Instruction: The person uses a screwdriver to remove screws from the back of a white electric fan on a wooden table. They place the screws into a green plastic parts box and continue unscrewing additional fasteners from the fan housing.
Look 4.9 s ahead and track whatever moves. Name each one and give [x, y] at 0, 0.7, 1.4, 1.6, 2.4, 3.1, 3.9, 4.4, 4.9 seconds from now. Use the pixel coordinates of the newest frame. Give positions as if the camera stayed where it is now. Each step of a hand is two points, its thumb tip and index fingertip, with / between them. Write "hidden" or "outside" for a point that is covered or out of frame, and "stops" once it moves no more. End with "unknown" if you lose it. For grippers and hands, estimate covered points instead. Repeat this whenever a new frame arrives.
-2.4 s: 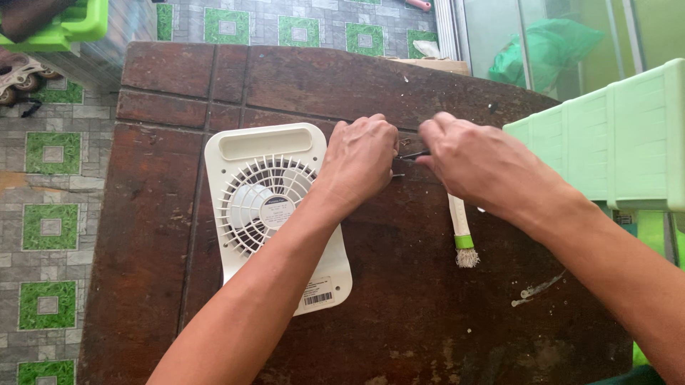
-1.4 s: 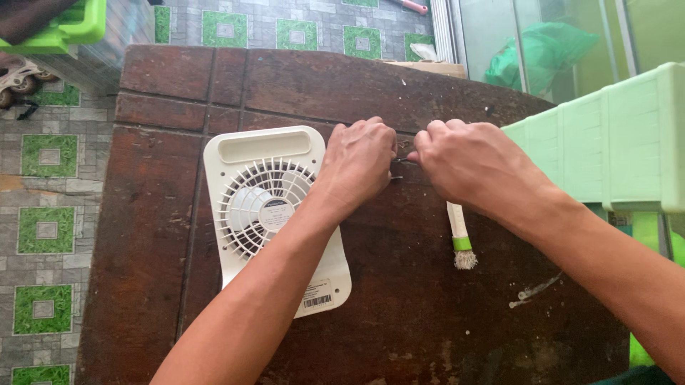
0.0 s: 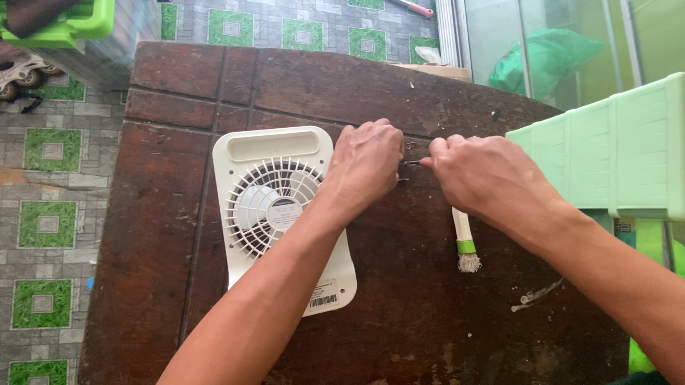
small black-handled screwdriver: [417, 163] [459, 150] [416, 158] [411, 159] [405, 164] [416, 158] [412, 157] [455, 230] [438, 279]
bunch of safety pins: hidden [392, 119] [372, 97] [371, 98] [374, 96] [370, 101] [374, 102] [387, 88] [391, 192]
small silver screw: hidden hidden hidden hidden hidden hidden hidden [422, 237] [406, 287]
left hand: [389, 160]/[395, 156] [408, 117]/[392, 113] [384, 90]/[378, 96] [386, 88]/[380, 95] [388, 89]/[382, 98] [388, 87]/[383, 96] [404, 90]/[395, 96] [430, 58]/[434, 71] [329, 331]/[337, 347]
right hand: [427, 165]/[455, 163] [448, 150]/[465, 143] [402, 161]/[415, 158] [398, 163]/[412, 161] [398, 177]/[410, 157] [400, 164]/[420, 157] [416, 169]/[424, 152] [430, 237]/[434, 241] [416, 285]/[420, 289]

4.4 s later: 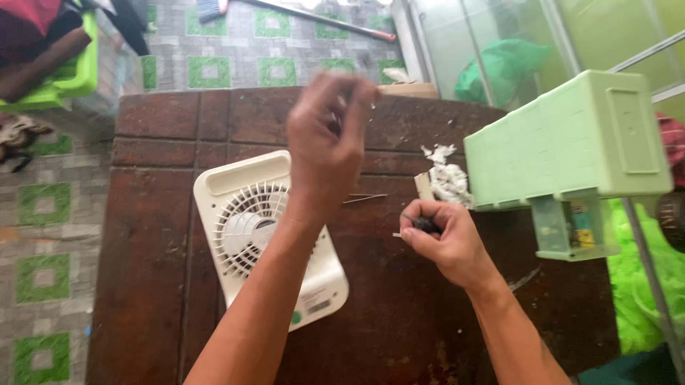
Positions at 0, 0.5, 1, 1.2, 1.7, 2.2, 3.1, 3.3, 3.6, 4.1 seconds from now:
small black-handled screwdriver: [424, 225] [414, 270] [459, 269] [450, 268] [430, 304] [418, 305] [394, 306] [373, 304] [364, 303] [416, 307]
bunch of safety pins: [340, 109] [363, 201] [379, 266] [384, 287] stops
small silver screw: [396, 234] [386, 280] [430, 277] [422, 275] hidden hidden [358, 291] [341, 283] [336, 279] [336, 282]
left hand: [369, 82]/[377, 91] [317, 325]/[325, 337] [401, 315]/[403, 275] [406, 326]/[412, 296] [382, 318]/[383, 291] [365, 336]/[346, 331] [335, 310]/[320, 284] [336, 306]/[320, 279] [336, 302]/[321, 276] [341, 304]/[319, 271]
right hand: [403, 233]/[407, 237] [395, 278]/[400, 281] [439, 277]/[440, 276] [430, 276]/[435, 277] [407, 318]/[423, 315] [409, 349]/[409, 338] [367, 296]/[370, 283] [347, 287]/[350, 274] [341, 283]/[343, 270] [420, 297]/[417, 288]

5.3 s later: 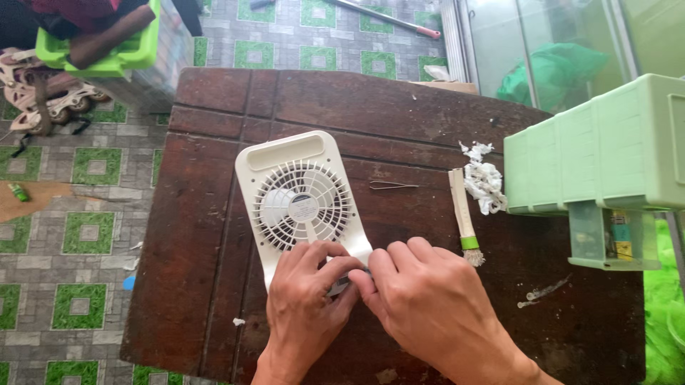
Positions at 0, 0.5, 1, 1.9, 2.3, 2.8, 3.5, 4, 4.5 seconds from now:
left hand: [357, 279]/[355, 261] [358, 276]/[357, 260] [362, 278]/[356, 264] [363, 279]/[361, 269] [368, 274]/[363, 266] [365, 276]/[368, 265] [366, 277]/[370, 261] [365, 273]/[358, 266] [368, 277]/[361, 269]
right hand: [358, 282]/[382, 273] [380, 292]/[369, 265] [370, 282]/[392, 276] [370, 289]/[380, 270] [374, 303]/[372, 255] [381, 292]/[375, 267] [384, 284]/[378, 260] [374, 283]/[380, 263] [364, 282]/[385, 265]

